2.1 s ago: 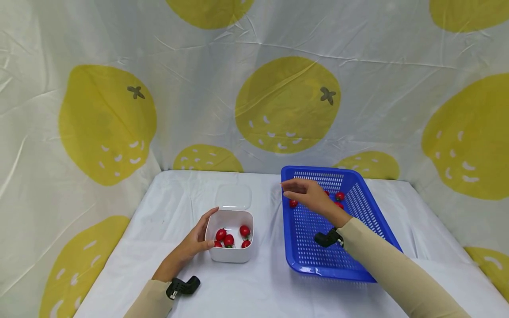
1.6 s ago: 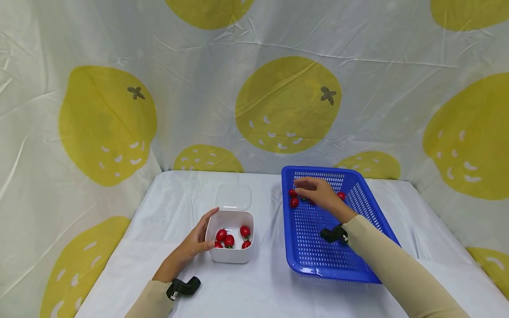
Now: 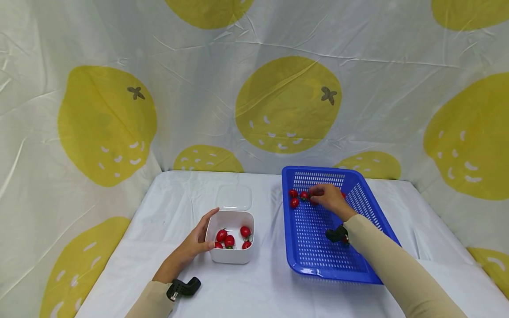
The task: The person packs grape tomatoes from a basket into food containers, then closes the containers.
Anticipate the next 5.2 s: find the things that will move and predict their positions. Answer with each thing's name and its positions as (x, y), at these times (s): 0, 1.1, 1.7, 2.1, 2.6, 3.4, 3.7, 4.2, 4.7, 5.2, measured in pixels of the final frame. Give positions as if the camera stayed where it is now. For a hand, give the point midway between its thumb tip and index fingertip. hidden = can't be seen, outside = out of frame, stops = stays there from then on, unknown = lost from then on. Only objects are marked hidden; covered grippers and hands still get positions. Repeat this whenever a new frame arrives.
red grape tomato: (313, 202) (314, 202) (313, 197) (312, 192) (307, 187) (294, 184) (285, 186) (274, 191) (264, 202) (256, 214)
right hand: (317, 195) (318, 203) (317, 197) (315, 192) (311, 188) (297, 185) (289, 187) (277, 192) (267, 203) (257, 216)

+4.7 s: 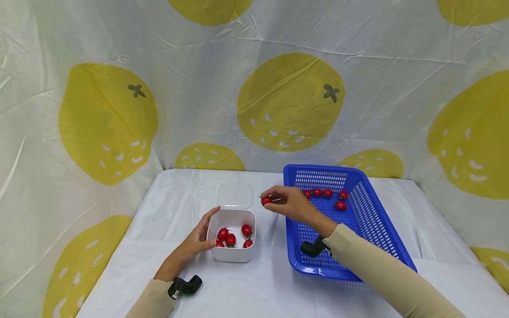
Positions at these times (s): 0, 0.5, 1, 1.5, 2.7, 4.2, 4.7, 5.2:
red grape tomato: (266, 201) (257, 213) (251, 223) (234, 229) stops
right hand: (268, 202) (259, 215) (253, 224) (253, 225) (256, 222) (298, 189) (310, 184) (316, 186)

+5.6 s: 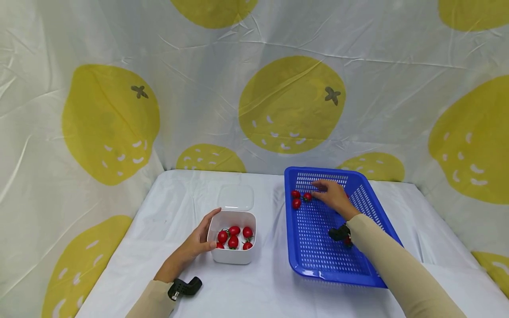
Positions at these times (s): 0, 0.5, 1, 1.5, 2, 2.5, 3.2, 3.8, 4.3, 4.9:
red grape tomato: hidden (317, 194) (315, 197) (316, 198) (317, 194) (315, 188) (305, 180) (287, 185) (268, 197) (255, 212)
right hand: (318, 189) (320, 194) (321, 198) (321, 198) (322, 195) (321, 189) (310, 182) (292, 186) (272, 198) (259, 214)

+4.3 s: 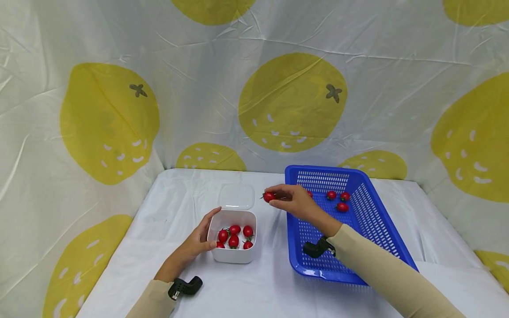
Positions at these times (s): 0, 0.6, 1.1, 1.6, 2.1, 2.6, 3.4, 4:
red grape tomato: (268, 197) (255, 212) (253, 216) (252, 219) (240, 241) stops
right hand: (273, 197) (259, 213) (257, 217) (256, 219) (257, 219) (257, 218) (265, 204) (283, 192)

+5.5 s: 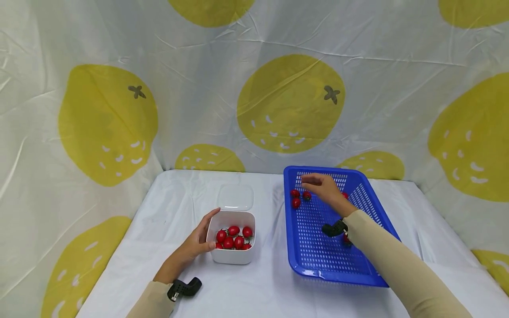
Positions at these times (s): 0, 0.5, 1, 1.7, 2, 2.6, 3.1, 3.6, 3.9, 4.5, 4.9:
red grape tomato: (307, 195) (307, 195) (307, 195) (306, 194) (305, 196) (306, 197) (307, 194) (310, 191) (312, 187) (308, 183) (299, 180)
right hand: (308, 182) (310, 183) (310, 187) (309, 193) (310, 196) (311, 197) (312, 194) (314, 192) (317, 187) (313, 183) (304, 181)

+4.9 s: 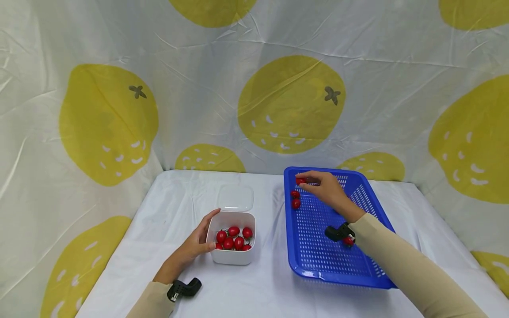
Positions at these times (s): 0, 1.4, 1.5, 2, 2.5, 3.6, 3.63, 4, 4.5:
red grape tomato: (300, 181) (267, 202) (264, 204) (256, 215) (254, 219) (246, 241) stops
right hand: (304, 182) (269, 204) (267, 206) (259, 217) (257, 220) (257, 222) (257, 222) (257, 219) (267, 211)

